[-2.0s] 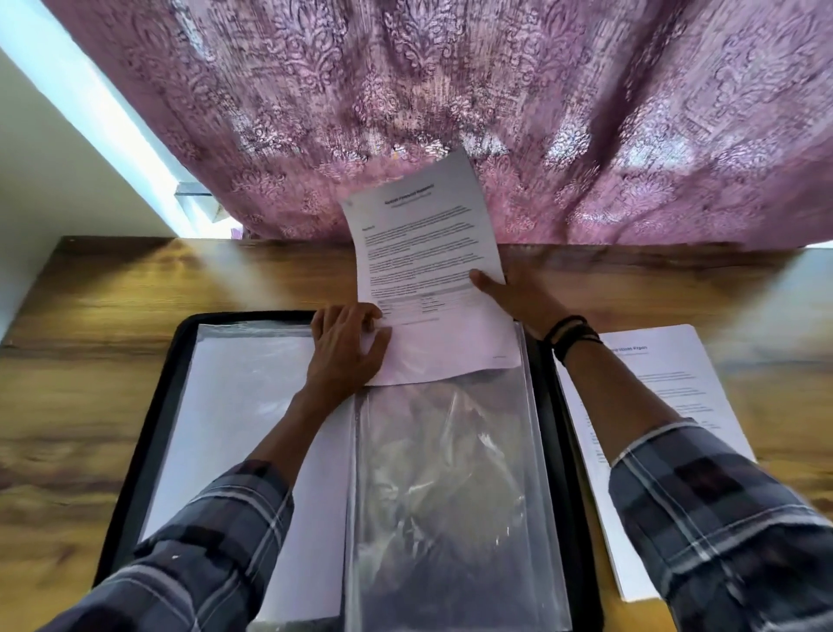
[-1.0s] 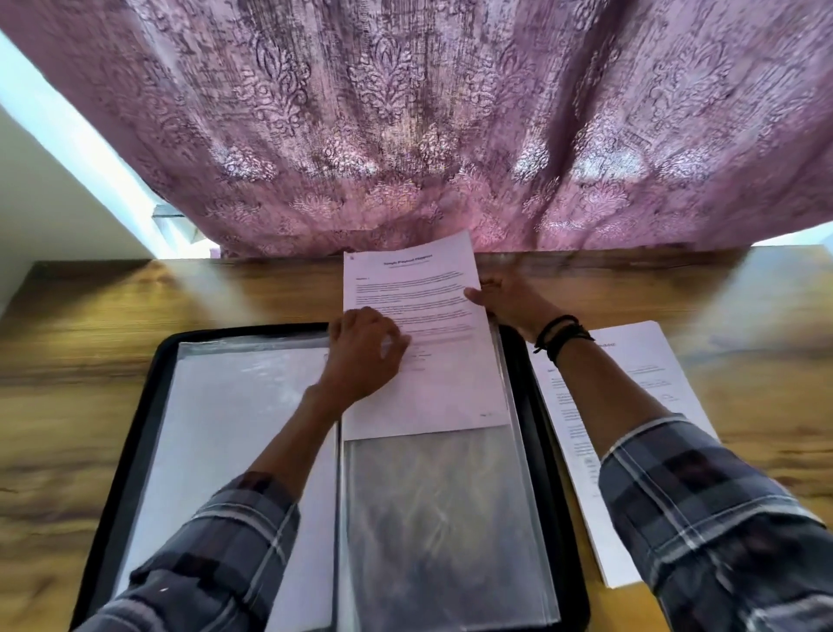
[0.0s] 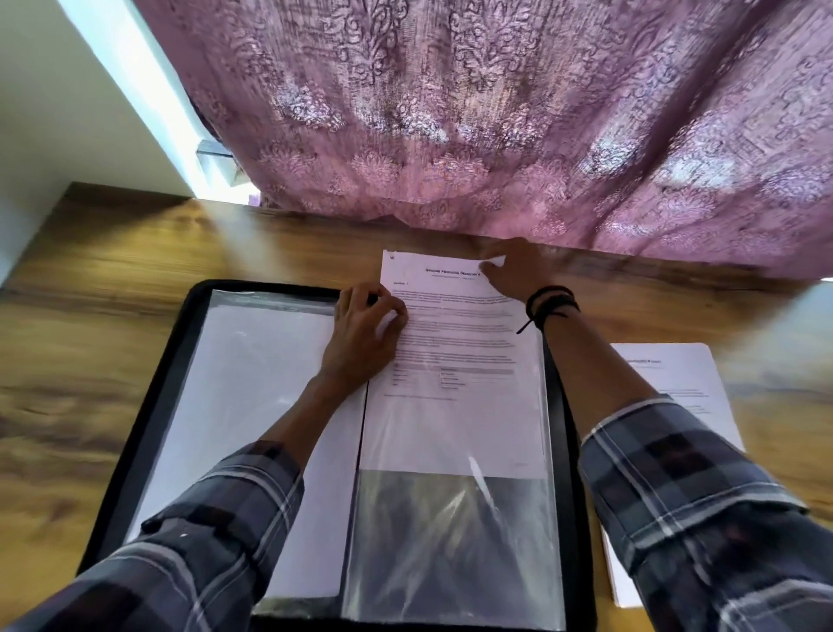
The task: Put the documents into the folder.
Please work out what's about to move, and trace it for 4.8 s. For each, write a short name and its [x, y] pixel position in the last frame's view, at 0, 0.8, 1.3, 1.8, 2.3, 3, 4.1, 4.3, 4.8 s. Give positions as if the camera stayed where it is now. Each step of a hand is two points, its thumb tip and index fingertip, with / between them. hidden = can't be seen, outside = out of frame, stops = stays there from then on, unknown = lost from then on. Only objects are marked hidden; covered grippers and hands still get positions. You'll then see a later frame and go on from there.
printed financial statement: [456, 365] [451, 448] [453, 464] [298, 418] [250, 432] stops
stapled health report: [677, 430] [677, 430] [677, 430] [677, 430] [677, 430] [677, 430] [656, 477] [657, 473] [690, 445]
left hand: [398, 319]/[398, 312] [396, 317]/[386, 300] [522, 442]/[470, 410] [251, 434]/[242, 416] [288, 457]/[251, 414] [635, 505]/[607, 474] [652, 508]/[640, 491] [656, 507]/[649, 491] [706, 512]/[693, 478]
right hand: [482, 264]/[485, 264] [504, 401]/[536, 363] [526, 536]/[486, 484] [439, 557]/[450, 481] [449, 551]/[468, 463] [701, 520]/[748, 488] [756, 526]/[746, 530] [765, 526]/[746, 531] [787, 549]/[761, 493]

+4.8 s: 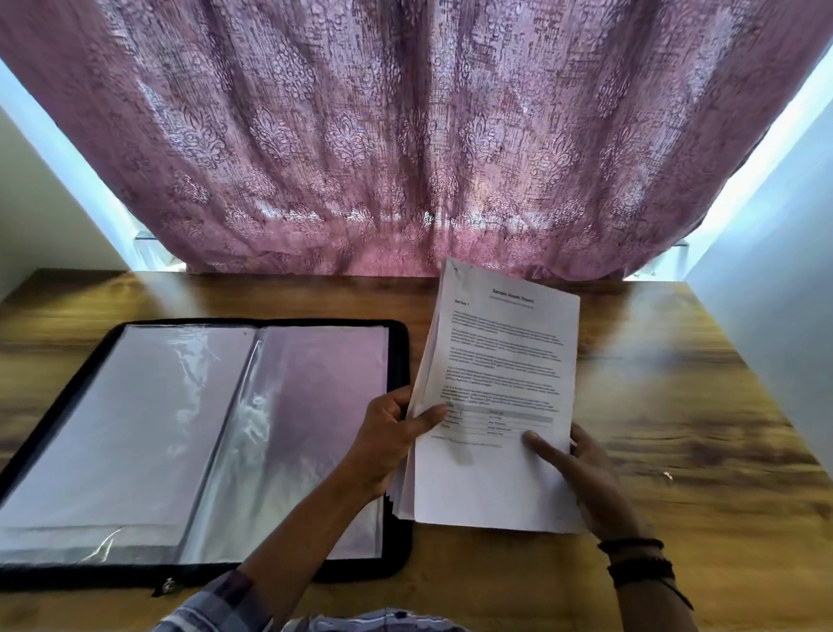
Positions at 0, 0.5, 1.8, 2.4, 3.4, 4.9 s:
stapled health report: [495, 397] [523, 341] [336, 373] [339, 244] [278, 197] [332, 332]
left hand: [445, 410]/[445, 393] [444, 377]/[447, 344] [272, 365]/[277, 341] [238, 307]/[232, 308] [284, 328]/[290, 328] [344, 319]/[342, 322]
right hand: [526, 441]/[532, 417] [533, 409]/[543, 379] [371, 391]/[371, 365] [349, 290]/[350, 264] [285, 259]/[292, 247] [356, 299]/[358, 303]

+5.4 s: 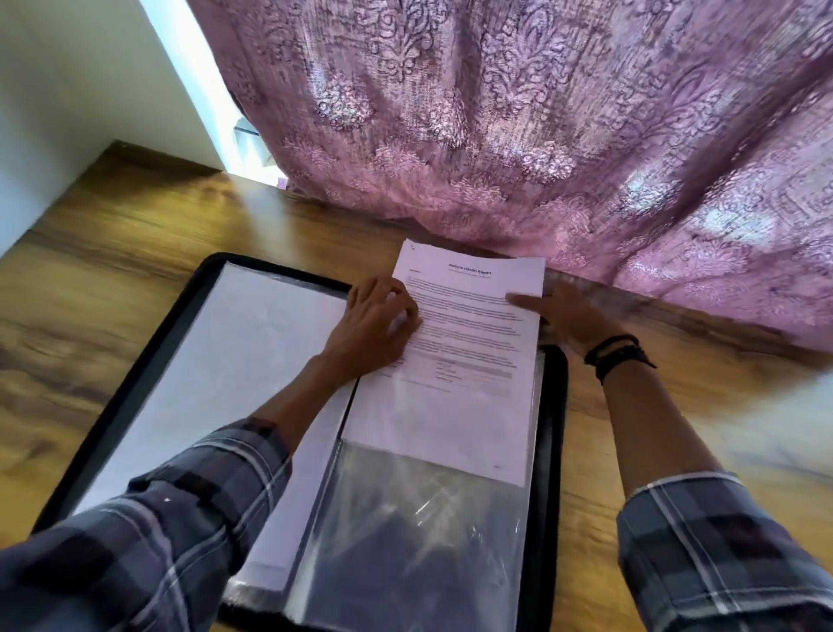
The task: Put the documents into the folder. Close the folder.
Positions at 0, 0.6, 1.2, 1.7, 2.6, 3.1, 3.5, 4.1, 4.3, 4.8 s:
black zippered document folder: [332, 450] [332, 450] [332, 450] [332, 450] [354, 565] [471, 492] [473, 463] [473, 464] [473, 456] [474, 450]
printed financial statement: [234, 391] [234, 391] [234, 391] [234, 391] [273, 487] hidden hidden hidden hidden hidden
stapled health report: [453, 362] [441, 396] [423, 483] [433, 476] [433, 476] hidden hidden hidden hidden hidden
left hand: [412, 320]/[406, 316] [411, 316]/[406, 311] [405, 311]/[401, 306] [248, 380]/[196, 353] [164, 471]/[228, 417] [442, 573]/[397, 488] [373, 572]/[367, 525] outside outside outside
right hand: [510, 302]/[509, 292] [484, 289]/[489, 294] [446, 347]/[467, 328] [412, 509]/[444, 447] [402, 541]/[437, 455] outside/[465, 627] [532, 631]/[540, 582] outside/[429, 572] [431, 625]/[462, 543] outside

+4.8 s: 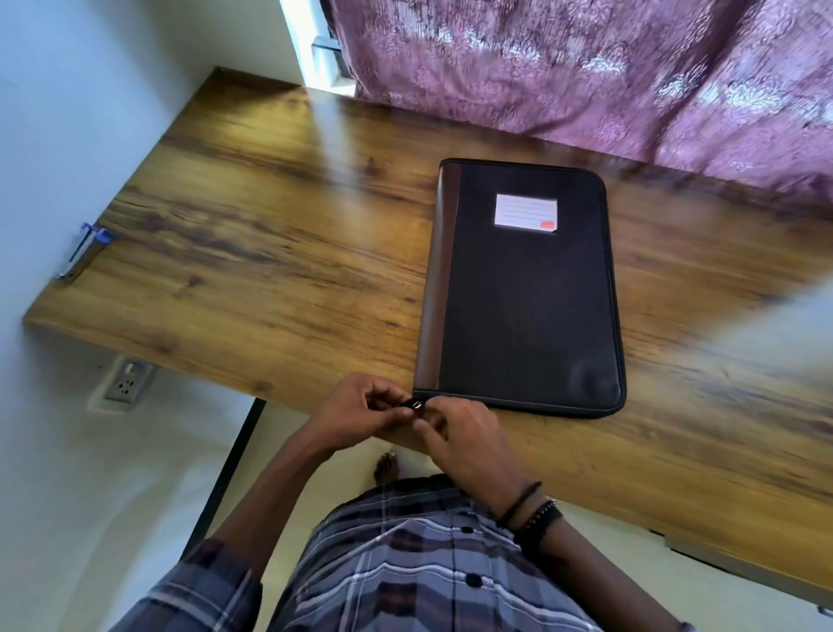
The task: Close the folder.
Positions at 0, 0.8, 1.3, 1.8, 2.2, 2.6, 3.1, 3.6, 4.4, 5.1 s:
black zippered document folder: [523, 287] [519, 286] [519, 286] [526, 291] [525, 290] [493, 293] [494, 297] [490, 295] [478, 312] [476, 311]
left hand: [409, 416]/[412, 407] [401, 410]/[409, 403] [401, 409]/[408, 404] [403, 406]/[409, 402] [411, 418]/[416, 412] [352, 400]/[358, 396] [467, 270]/[422, 241] [465, 271]/[431, 233] [552, 174]/[538, 166] [498, 159]/[497, 143]
right hand: [415, 419]/[418, 414] [411, 417]/[416, 409] [413, 408]/[416, 418] [437, 411]/[450, 436] [439, 409]/[444, 434] [550, 446]/[561, 472] [562, 442]/[559, 452] [613, 309]/[609, 323] [593, 186]/[589, 197] [565, 217]/[582, 207]

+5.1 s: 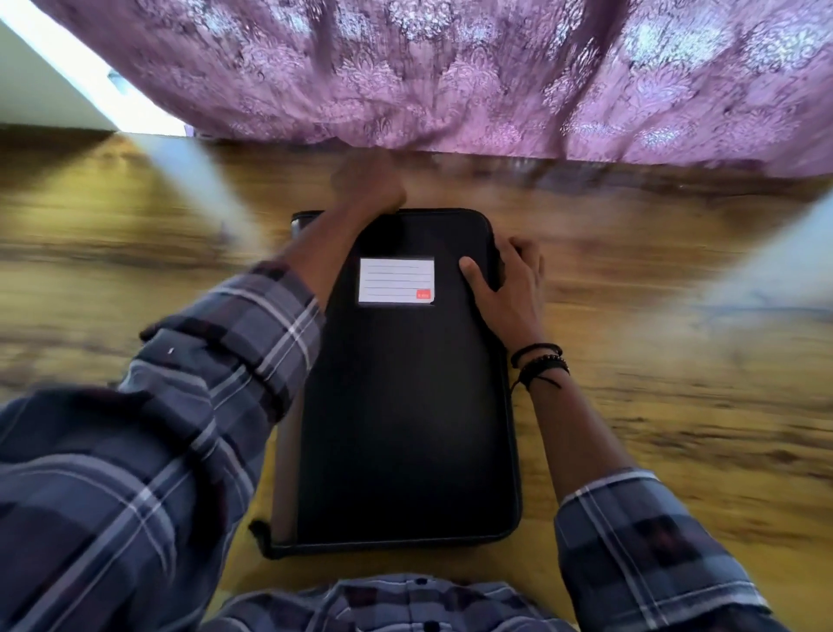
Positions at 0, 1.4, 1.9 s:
black zippered document folder: [394, 375] [199, 420] [30, 416]
left hand: [376, 194]/[374, 170] [57, 400]/[80, 406] outside
right hand: [467, 259]/[487, 237] [287, 441]/[290, 421] [98, 446]/[140, 420]

